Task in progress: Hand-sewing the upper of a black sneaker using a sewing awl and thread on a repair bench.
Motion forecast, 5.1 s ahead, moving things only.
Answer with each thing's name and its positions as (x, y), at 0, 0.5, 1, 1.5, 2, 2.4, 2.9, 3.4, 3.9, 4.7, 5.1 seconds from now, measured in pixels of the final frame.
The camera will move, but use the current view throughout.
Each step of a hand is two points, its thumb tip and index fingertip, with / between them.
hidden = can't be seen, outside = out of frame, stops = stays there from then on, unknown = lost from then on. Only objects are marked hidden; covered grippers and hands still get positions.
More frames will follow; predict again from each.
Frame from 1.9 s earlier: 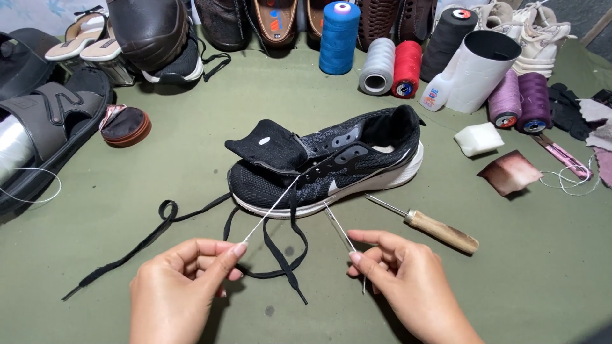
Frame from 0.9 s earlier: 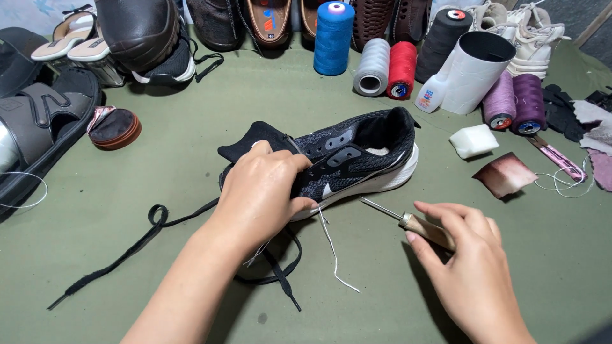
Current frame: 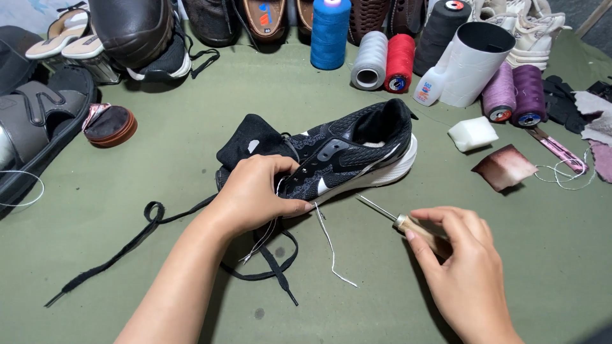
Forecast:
wooden-handled sewing awl: (412, 227) (415, 226) (415, 226) (377, 238) (371, 238) (367, 240) (355, 240) (351, 237) (339, 230) (353, 227) (346, 236)
left hand: (309, 208)/(301, 176) (309, 208)/(299, 177) (310, 207)/(295, 183) (309, 207)/(294, 184) (309, 208)/(292, 186) (309, 208)/(290, 188) (309, 210)/(293, 200) (305, 209)/(302, 200) (304, 209)/(304, 200) (305, 209)/(295, 200) (305, 207)/(304, 196)
right hand: (412, 235)/(414, 219) (339, 275)/(347, 275) (359, 260)/(363, 253) (378, 248)/(375, 227) (371, 247)/(368, 227) (367, 250)/(366, 230) (354, 247)/(353, 235) (345, 241)/(350, 231) (339, 244)/(342, 227) (347, 225)/(349, 225) (340, 242)/(348, 231)

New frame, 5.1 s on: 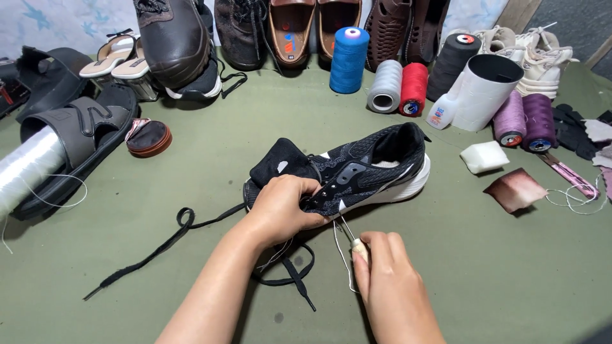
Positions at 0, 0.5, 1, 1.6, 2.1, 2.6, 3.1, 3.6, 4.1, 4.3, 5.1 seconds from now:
black sneaker with white sole: (340, 179) (342, 179) (341, 180) (341, 180) (342, 180) (340, 158) (330, 195) (363, 200) (367, 207) (369, 212) (367, 218)
wooden-handled sewing awl: (361, 250) (361, 252) (361, 251) (361, 252) (362, 253) (377, 251) (387, 263) hidden hidden hidden hidden
white sewing thread: (342, 255) (342, 255) (342, 255) (342, 255) (342, 255) (352, 252) (357, 264) hidden hidden hidden hidden
left hand: (322, 221)/(322, 210) (324, 221)/(321, 210) (324, 219)/(322, 209) (324, 221)/(318, 211) (325, 221)/(318, 206) (329, 215)/(320, 205) (322, 247)/(329, 238) (286, 257)/(310, 254) (314, 256)/(297, 262) (323, 261)/(302, 266) (306, 254)/(300, 264)
right hand: (355, 256)/(362, 246) (359, 257)/(363, 247) (358, 259)/(363, 249) (357, 260)/(361, 250) (356, 262)/(365, 238) (371, 260)/(393, 233) (384, 268)/(376, 249) (398, 278)/(401, 266) (407, 279)/(419, 267) (406, 273)/(416, 259) (411, 268)/(407, 258)

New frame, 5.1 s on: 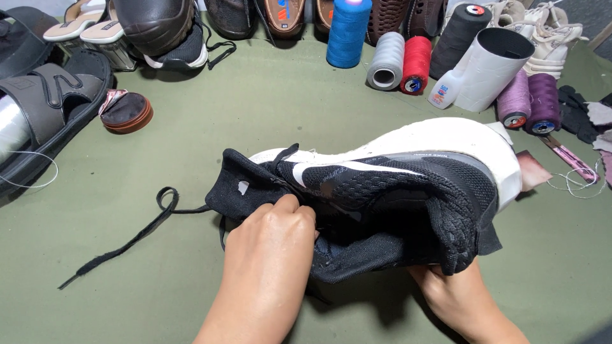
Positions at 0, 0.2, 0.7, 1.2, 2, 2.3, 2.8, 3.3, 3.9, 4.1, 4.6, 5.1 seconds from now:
black sneaker with white sole: (365, 199) (366, 200) (355, 188) (360, 198) (362, 201) (362, 200) (360, 198) (357, 195) (334, 160) (327, 158) stops
wooden-handled sewing awl: hidden hidden hidden hidden hidden hidden hidden hidden (382, 229) (378, 225) (374, 223) (372, 222)
white sewing thread: hidden hidden hidden hidden hidden hidden hidden hidden (360, 237) (343, 221) stops
left hand: (301, 236)/(295, 246) (285, 244)/(295, 244) (304, 232)/(290, 245) (305, 225)/(294, 238) (319, 218)/(305, 228) (324, 213)/(311, 226) (328, 215)/(315, 227) (325, 221)/(312, 233) (306, 222)/(308, 222) (329, 216)/(312, 193) (320, 212)/(307, 191) (327, 207)/(309, 188)
right hand: (407, 249)/(405, 239) (404, 248)/(403, 239) (401, 251)/(399, 236) (400, 250)/(399, 234) (400, 252)/(399, 233) (400, 254)/(400, 233) (400, 255)/(398, 241) (397, 256)/(397, 254) (380, 231)/(372, 221) (373, 227)/(367, 213) (343, 242)/(347, 240) (346, 226)/(355, 201)

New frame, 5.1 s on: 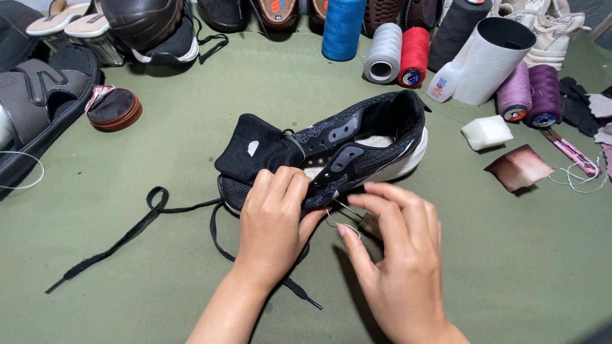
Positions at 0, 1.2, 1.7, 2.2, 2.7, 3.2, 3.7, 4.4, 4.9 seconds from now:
black sneaker with white sole: (325, 156) (327, 145) (330, 141) (330, 144) (319, 135) (322, 137) stops
wooden-handled sewing awl: (371, 222) (358, 218) (352, 227) (352, 229) (350, 245) (377, 217) (390, 218) (397, 197) (392, 197)
left hand: (325, 206)/(305, 187) (314, 188)/(303, 166) (316, 183)/(305, 167) (320, 181)/(306, 167) (319, 173)/(303, 162) (321, 174)/(306, 159) (312, 189)/(306, 159) (306, 183)/(308, 158) (308, 183)/(309, 158)
right hand: (344, 226)/(353, 200) (352, 223)/(354, 208) (347, 233)/(353, 225) (349, 238)/(355, 227) (348, 252)/(354, 241) (374, 225)/(373, 201) (385, 226)/(397, 214) (412, 197)/(413, 192) (404, 198)/(406, 192)

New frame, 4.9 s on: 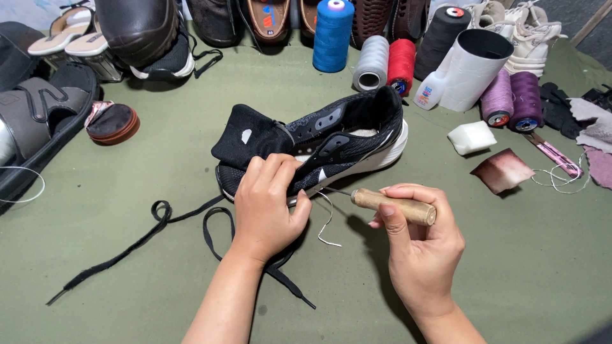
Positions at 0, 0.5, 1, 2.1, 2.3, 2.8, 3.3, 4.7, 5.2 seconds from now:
wooden-handled sewing awl: (379, 203) (376, 203) (382, 179) (382, 178) (375, 181) (382, 179) (376, 181) (358, 234) (356, 234)
left hand: (299, 191)/(300, 167) (299, 191)/(300, 166) (302, 192)/(304, 171) (306, 193)/(303, 172) (310, 191)/(303, 173) (313, 188)/(303, 172) (310, 186)/(303, 171) stops
right hand: (389, 203)/(392, 197) (386, 204)/(389, 197) (411, 159)/(402, 168) (412, 153)/(403, 164) (403, 155)/(396, 165) (415, 153)/(400, 166) (405, 155)/(391, 168) (354, 257)/(361, 236) (352, 260)/(355, 237)

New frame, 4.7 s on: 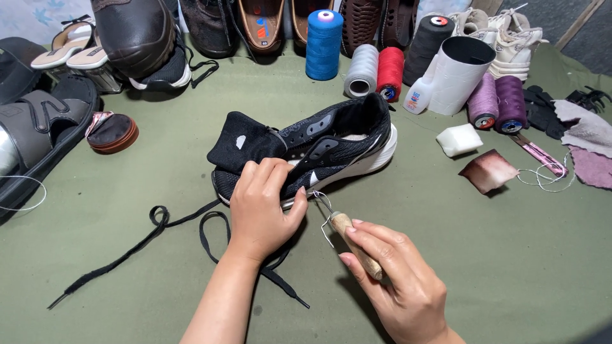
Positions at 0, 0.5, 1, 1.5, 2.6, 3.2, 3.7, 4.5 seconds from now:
black sneaker with white sole: (306, 154) (306, 154) (306, 154) (306, 155) (306, 154) (306, 154) (305, 150) (245, 151)
wooden-handled sewing awl: (348, 232) (345, 233) (344, 232) (349, 232) (398, 220) (400, 213) (407, 201) (411, 200)
white sewing thread: (326, 220) (325, 218) (326, 216) (325, 214) (329, 196) (329, 196) (329, 196) (278, 148)
left hand: (300, 189)/(292, 171) (299, 189)/(292, 171) (299, 189)/(293, 171) (299, 188)/(291, 172) (298, 188)/(292, 172) (298, 188)/(292, 171) (309, 184)/(293, 168) (295, 209)/(290, 197)
right hand: (344, 255)/(350, 234) (343, 258)/(345, 235) (342, 258)/(345, 235) (346, 257)/(351, 235) (393, 230)/(395, 219) (401, 224)/(402, 215) (424, 241)/(401, 204) (383, 225)/(371, 197)

